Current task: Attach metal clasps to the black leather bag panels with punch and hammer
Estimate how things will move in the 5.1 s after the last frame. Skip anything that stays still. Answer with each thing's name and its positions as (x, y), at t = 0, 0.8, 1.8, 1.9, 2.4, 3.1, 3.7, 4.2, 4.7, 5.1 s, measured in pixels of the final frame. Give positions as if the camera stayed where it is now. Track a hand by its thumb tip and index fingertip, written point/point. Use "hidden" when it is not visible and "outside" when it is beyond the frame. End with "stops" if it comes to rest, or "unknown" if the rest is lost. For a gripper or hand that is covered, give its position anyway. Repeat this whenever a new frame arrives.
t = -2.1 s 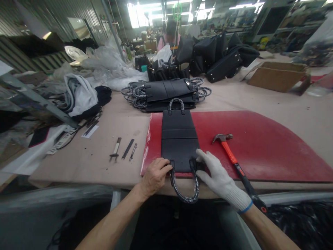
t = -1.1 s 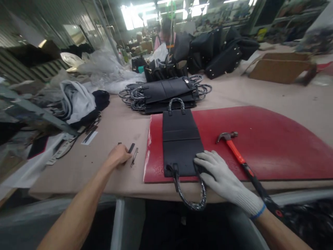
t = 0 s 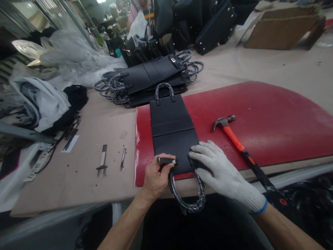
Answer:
claw hammer with orange and black handle: (242, 149) (242, 149) (242, 149) (242, 149) (242, 149) (248, 156) (261, 153) (266, 167) (263, 158) (228, 164)
flat dark metal punch: (166, 161) (164, 160) (171, 165) (172, 164) (173, 160) (169, 159) (173, 160) (176, 158) (177, 156) (177, 161)
left hand: (170, 162)/(171, 158) (170, 162)/(168, 159) (175, 165)/(178, 162) (174, 164)/(177, 161) (175, 163)/(179, 161) (173, 161)/(176, 160) (176, 162)/(178, 159) stops
right hand: (199, 168)/(189, 155) (199, 169)/(189, 157) (199, 168)/(190, 156) (199, 168)/(190, 156) (227, 154)/(228, 142) (248, 159)/(246, 149) (251, 155)/(244, 147) (250, 174)/(259, 187) (252, 172)/(245, 167) (229, 170)/(238, 175)

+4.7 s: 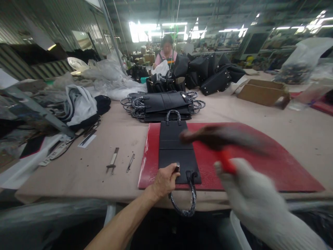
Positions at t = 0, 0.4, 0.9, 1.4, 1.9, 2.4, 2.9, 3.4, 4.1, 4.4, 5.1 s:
claw hammer with orange and black handle: (229, 167) (214, 178) (234, 184) (228, 177) (228, 177) (228, 177) (228, 177) (228, 177) (234, 179) (240, 178) (255, 162)
flat dark metal punch: (177, 167) (178, 171) (181, 168) (181, 161) (184, 159) (188, 159) (189, 159) (189, 164) (182, 169) stops
right hand: (222, 171)/(220, 172) (214, 179)/(220, 185) (201, 174)/(202, 164) (188, 180)/(187, 166) (188, 179)/(186, 166) (187, 180)/(186, 167) (188, 180)/(187, 167) (194, 178)/(193, 166) (232, 179)/(228, 178) (232, 181)/(229, 188) (236, 170)/(236, 175)

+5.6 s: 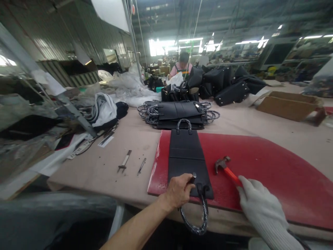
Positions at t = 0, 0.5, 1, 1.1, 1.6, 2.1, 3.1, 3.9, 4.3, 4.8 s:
claw hammer with orange and black handle: (238, 183) (242, 187) (242, 187) (242, 187) (242, 187) (242, 187) (242, 187) (242, 187) (245, 192) (252, 194)
flat dark metal punch: (194, 178) (186, 170) (139, 158) (141, 159) (139, 164) stops
thin round metal punch: (142, 166) (142, 166) (142, 166) (142, 166) (143, 163) (147, 162) (185, 174) (187, 180) (189, 180) (191, 179)
left hand: (191, 186)/(195, 184) (189, 177)/(190, 176) (137, 163)/(136, 166) (141, 162)/(138, 166) (146, 166)/(142, 167) (153, 159)/(150, 161) (187, 174)/(186, 173) (187, 180)/(191, 181) (189, 181)/(192, 183) (190, 181)/(193, 184)
right hand: (241, 184)/(241, 180) (198, 187)/(197, 175) (197, 188)/(196, 175) (197, 189)/(195, 175) (197, 188)/(195, 175) (197, 188)/(195, 175) (197, 188)/(195, 175) (206, 194)/(203, 181) (249, 200)/(250, 190) (247, 192)/(244, 197)

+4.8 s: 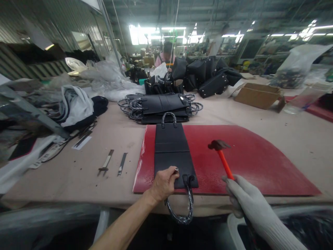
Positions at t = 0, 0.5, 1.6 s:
claw hammer with orange and black handle: (231, 177) (215, 179) (216, 165)
right hand: (227, 176)/(224, 180) (212, 180)/(218, 190) (211, 173)/(212, 165)

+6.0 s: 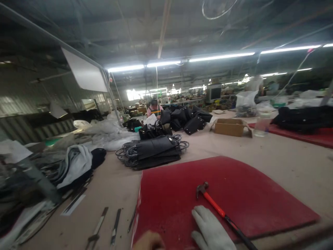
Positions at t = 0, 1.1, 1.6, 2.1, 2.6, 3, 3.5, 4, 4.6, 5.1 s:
black leather bag panel with silver clasp: (155, 146) (156, 146) (157, 159) (159, 181) (156, 189) (162, 197) stops
two-pronged metal punch: (98, 228) (98, 228) (98, 228) (98, 228) (98, 228) (98, 228) (98, 228) (98, 228) (98, 228) (101, 219)

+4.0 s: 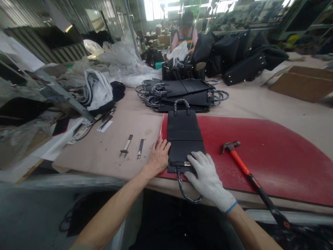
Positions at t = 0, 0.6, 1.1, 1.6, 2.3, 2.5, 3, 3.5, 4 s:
two-pronged metal punch: (127, 146) (127, 146) (130, 141) (126, 143) (153, 162) (150, 162) (158, 168) (159, 171) (160, 176)
left hand: (165, 154)/(171, 143) (169, 156)/(172, 143) (133, 143)/(130, 143) (134, 146)/(128, 146) (162, 163)/(162, 158) (161, 162)/(162, 156) (170, 165)/(172, 161) (170, 167)/(173, 163) (170, 167)/(174, 164)

